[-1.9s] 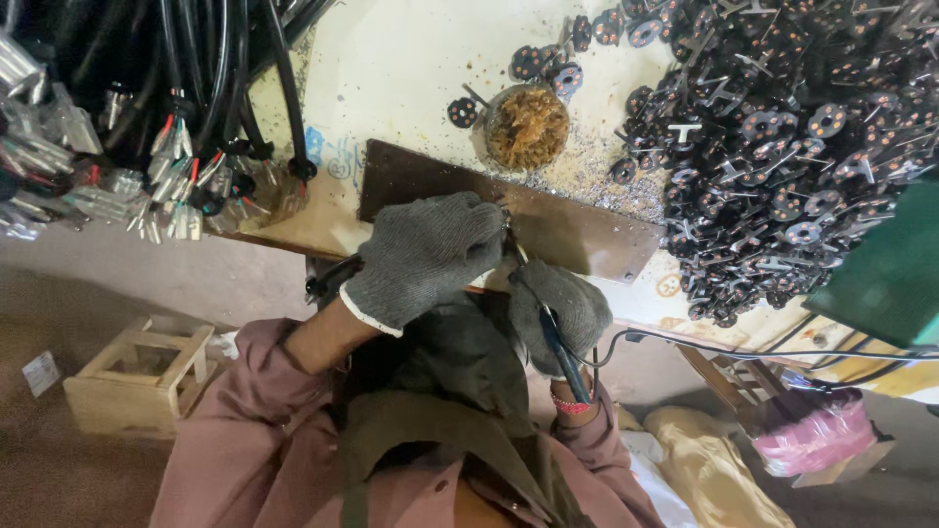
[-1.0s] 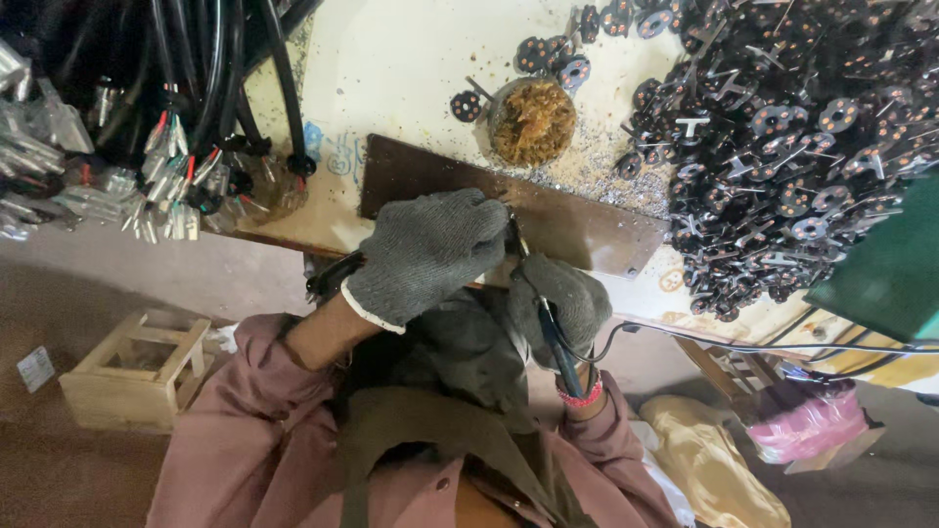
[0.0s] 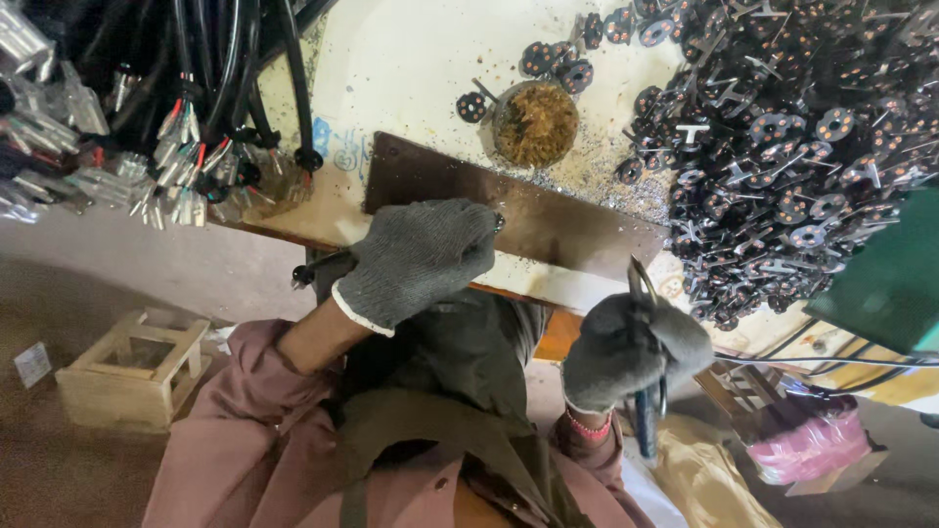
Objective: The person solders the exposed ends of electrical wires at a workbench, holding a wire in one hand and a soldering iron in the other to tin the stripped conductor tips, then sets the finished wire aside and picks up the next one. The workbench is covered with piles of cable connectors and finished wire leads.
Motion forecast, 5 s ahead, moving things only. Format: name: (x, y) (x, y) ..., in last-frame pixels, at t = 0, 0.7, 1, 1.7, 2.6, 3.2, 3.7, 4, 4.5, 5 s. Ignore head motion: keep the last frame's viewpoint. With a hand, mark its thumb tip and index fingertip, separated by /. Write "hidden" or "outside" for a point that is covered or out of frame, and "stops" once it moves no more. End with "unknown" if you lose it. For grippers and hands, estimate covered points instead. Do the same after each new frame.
soldering iron: (644, 359) (543, 283) (521, 317) (561, 311) (572, 301) (594, 301) (548, 301) stops
black cable with coloured wires: (335, 263) (347, 265) (356, 274) (483, 262) (488, 248) (494, 110) (479, 264) (494, 255) (502, 264) (488, 248)
round black connector disc: (497, 221) (502, 223) (504, 224) (491, 213) (504, 208) (492, 70) (495, 230) (511, 225) (516, 226) (512, 240)
left hand: (486, 243)/(484, 233) (496, 251)/(492, 238) (498, 239)/(485, 232) (476, 276)/(490, 233) (493, 265)/(492, 253) (505, 137)/(498, 124) (478, 276)/(476, 261) (480, 261)/(493, 237) (496, 263)/(506, 242) (493, 251)/(492, 227)
right hand: (623, 318)/(596, 314) (516, 231)/(563, 207) (500, 282)/(520, 265) (505, 278)/(557, 251) (515, 266)/(572, 237) (548, 255)/(597, 247) (504, 259)/(538, 242) (507, 258)/(542, 240) (498, 267)/(548, 241) (501, 258)/(547, 235)

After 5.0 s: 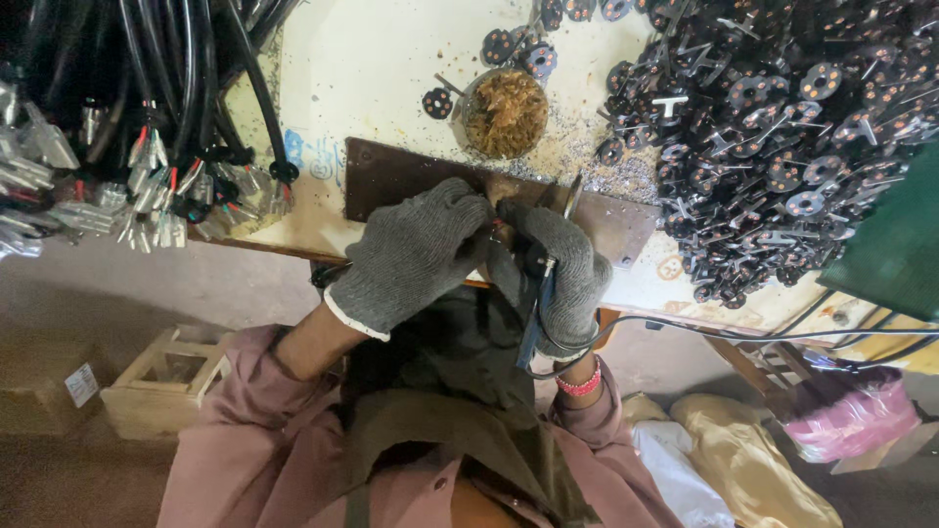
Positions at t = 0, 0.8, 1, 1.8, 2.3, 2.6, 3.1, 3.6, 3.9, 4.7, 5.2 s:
soldering iron: (544, 283) (545, 321) (550, 319) (551, 319) (553, 317) (556, 314) (546, 321) (547, 317) (623, 334) (613, 294) (591, 271)
black cable with coloured wires: (477, 239) (342, 274) (340, 274) (340, 273) (342, 273) (339, 272) (340, 275) (340, 273) (322, 270) (314, 272) (312, 271)
round black connector disc: (500, 229) (497, 222) (497, 221) (500, 219) (499, 219) (501, 218) (500, 224) (502, 227) (491, 220) (463, 202) (467, 202)
left hand: (484, 241)/(479, 217) (491, 243)/(483, 229) (491, 246)/(483, 226) (490, 247)/(484, 225) (490, 236)/(481, 226) (490, 237)/(482, 224) (487, 243)/(476, 228) (488, 234)/(480, 223) (470, 221)/(463, 211) (454, 219)/(444, 208) (455, 209)/(440, 207)
right hand: (493, 248)/(534, 220) (515, 296)/(531, 273) (520, 294)/(537, 272) (524, 293)/(534, 280) (529, 285)/(544, 269) (528, 280)/(542, 262) (521, 297)/(533, 278) (521, 287)/(538, 275) (594, 312)/(564, 294) (588, 238)/(600, 227) (553, 215)/(586, 193)

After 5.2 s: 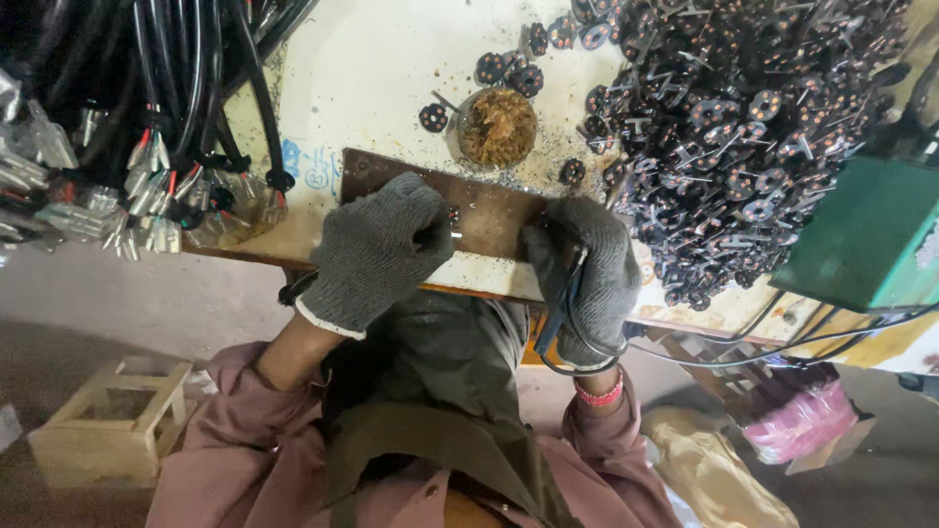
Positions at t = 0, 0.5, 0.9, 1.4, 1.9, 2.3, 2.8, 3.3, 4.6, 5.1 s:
soldering iron: (572, 279) (536, 290) (564, 300) (536, 284) (555, 278) (571, 272) (523, 306) (546, 297) (558, 307) (552, 284)
black cable with coloured wires: (301, 283) (301, 284) (335, 288) (470, 253) hidden hidden hidden hidden hidden hidden
black cable with coloured wires: (264, 100) (264, 100) (264, 100) (264, 100) (264, 100) (249, 75) (443, 295) (467, 262) (478, 291) (442, 149)
round black connector disc: (544, 219) (535, 207) (527, 206) (527, 206) (527, 206) (527, 206) (527, 206) (527, 206) (527, 206) (516, 215)
left hand: (442, 222)/(428, 220) (442, 227)/(431, 228) (486, 262)/(481, 243) (452, 280)/(449, 241) (678, 369)/(723, 330) (270, 111)/(217, 21) (461, 311)/(460, 274) (453, 280)/(450, 265) (474, 285)/(472, 279) (471, 146)/(453, 139)
right hand: (534, 228)/(566, 206) (525, 248)/(529, 229) (571, 278)/(572, 266) (507, 260)/(529, 246) (553, 259)/(581, 249) (542, 243)/(560, 232) (500, 259)/(521, 227) (506, 275)/(536, 250) (494, 280)/(539, 259) (510, 238)/(552, 230)

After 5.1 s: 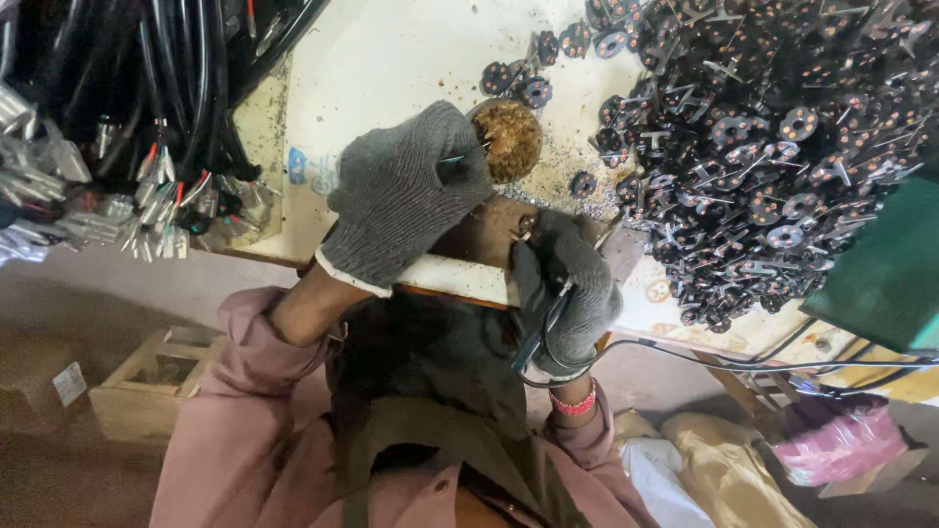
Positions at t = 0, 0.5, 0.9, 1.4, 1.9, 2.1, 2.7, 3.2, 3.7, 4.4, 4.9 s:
soldering iron: (560, 298) (525, 291) (552, 346) (535, 340) (544, 330) (545, 327) (548, 338) (534, 334) (539, 338) (628, 368) (564, 319)
black cable with coloured wires: (448, 161) (423, 248) (321, 277) (326, 276) (330, 274) (328, 274) (326, 274) (327, 274) (326, 275) (315, 273) (325, 273)
round black connector disc: (527, 226) (490, 233) (489, 233) (490, 234) (491, 228) (492, 226) (493, 230) (494, 231) (491, 235) (477, 242) (486, 245)
left hand: (482, 155)/(462, 149) (454, 245)/(448, 234) (475, 256)/(469, 245) (481, 251)/(466, 250) (483, 266)/(476, 249) (481, 253)/(475, 243) (485, 257)/(475, 249) (480, 251)/(473, 246) (482, 255)/(472, 252) (472, 261)/(467, 254) (480, 260)/(464, 257)
right hand: (521, 247)/(563, 244) (481, 250)/(520, 236) (525, 310)/(534, 292) (507, 309)/(517, 295) (517, 291)/(529, 279) (516, 292)/(531, 279) (512, 299)/(529, 285) (505, 302)/(517, 287) (508, 309)/(525, 289) (606, 316)/(610, 295) (552, 258)/(550, 268)

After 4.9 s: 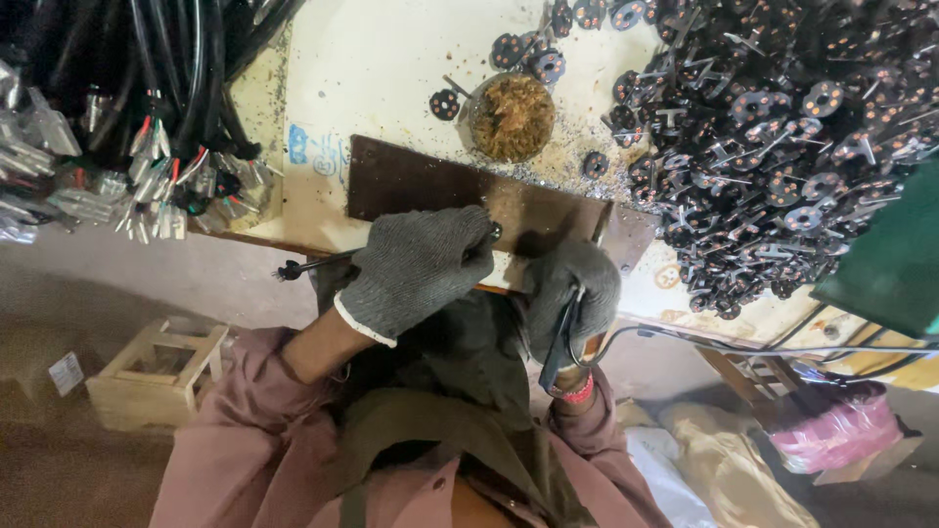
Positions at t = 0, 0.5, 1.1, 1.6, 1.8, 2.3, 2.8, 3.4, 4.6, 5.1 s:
soldering iron: (571, 308) (509, 315) (557, 302) (574, 296) (577, 295) (588, 292) (591, 301) (547, 295) (551, 286) (556, 325)
black cable with coloured wires: (329, 260) (339, 272) (478, 260) (481, 253) (485, 256) (493, 250) (469, 113) (484, 270) (336, 258) (339, 259)
round black connector disc: (493, 232) (494, 226) (492, 215) (496, 219) (499, 222) (507, 223) (467, 58) (498, 234) (506, 227) (505, 230)
left hand: (486, 247)/(470, 244) (486, 237)/(469, 231) (474, 272)/(480, 234) (486, 273)/(484, 257) (488, 274)/(484, 261) (500, 272)/(503, 258) (478, 116)/(469, 106) (489, 282)/(488, 263) (492, 259)/(486, 231) (493, 253)/(488, 234)
right hand: (559, 246)/(557, 256) (474, 284)/(503, 268) (505, 273)/(551, 249) (513, 268)/(569, 240) (524, 271)/(571, 236) (540, 270)/(579, 238) (559, 276)/(598, 258) (507, 261)/(535, 243) (505, 254)/(536, 231) (533, 297)/(540, 284)

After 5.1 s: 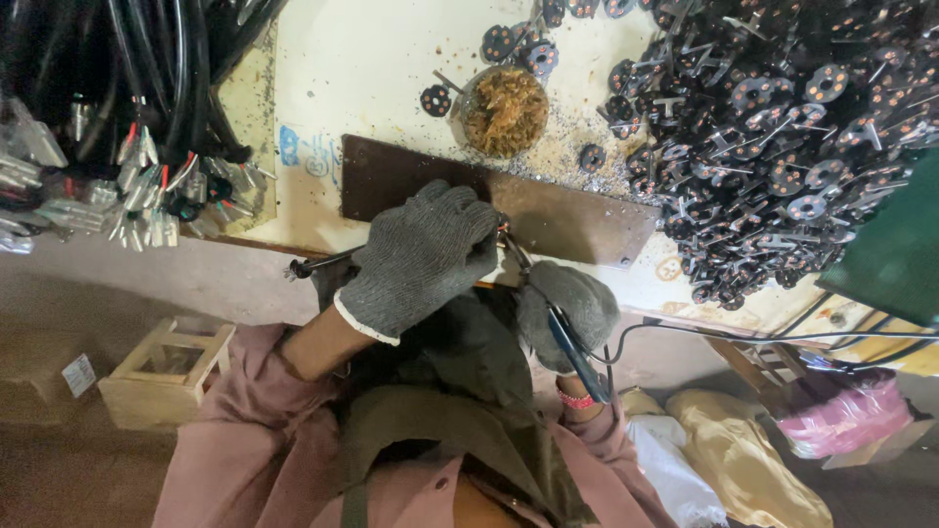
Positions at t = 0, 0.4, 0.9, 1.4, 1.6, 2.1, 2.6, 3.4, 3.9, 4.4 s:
soldering iron: (556, 318) (542, 325) (551, 320) (556, 326) (549, 323) (556, 315) (552, 326) (649, 265) (557, 279) (578, 316)
black cable with coloured wires: (335, 258) (339, 262) (337, 260) (338, 261) (340, 261) (336, 259) (339, 262) (296, 259) (296, 258) (328, 253)
round black connector disc: (502, 224) (500, 224) (504, 222) (508, 229) (507, 229) (508, 223) (505, 228) (457, 206) (458, 205) (500, 220)
round black connector disc: hidden hidden hidden hidden hidden hidden hidden hidden (559, 206) (523, 197)
left hand: (490, 249)/(485, 229) (494, 251)/(491, 233) (493, 243)/(490, 229) (497, 244)/(489, 232) (495, 244)/(493, 228) (495, 235)/(489, 226) (493, 246)/(482, 236) (447, 218)/(438, 214) (446, 219)/(439, 213) (485, 237)/(477, 232)
right hand: (533, 291)/(540, 278) (516, 288)/(530, 284) (520, 291)/(535, 281) (525, 288)/(536, 277) (521, 289)/(532, 277) (526, 284)/(539, 273) (521, 299)/(535, 282) (638, 182)/(665, 179) (549, 256)/(539, 218) (555, 243)/(561, 231)

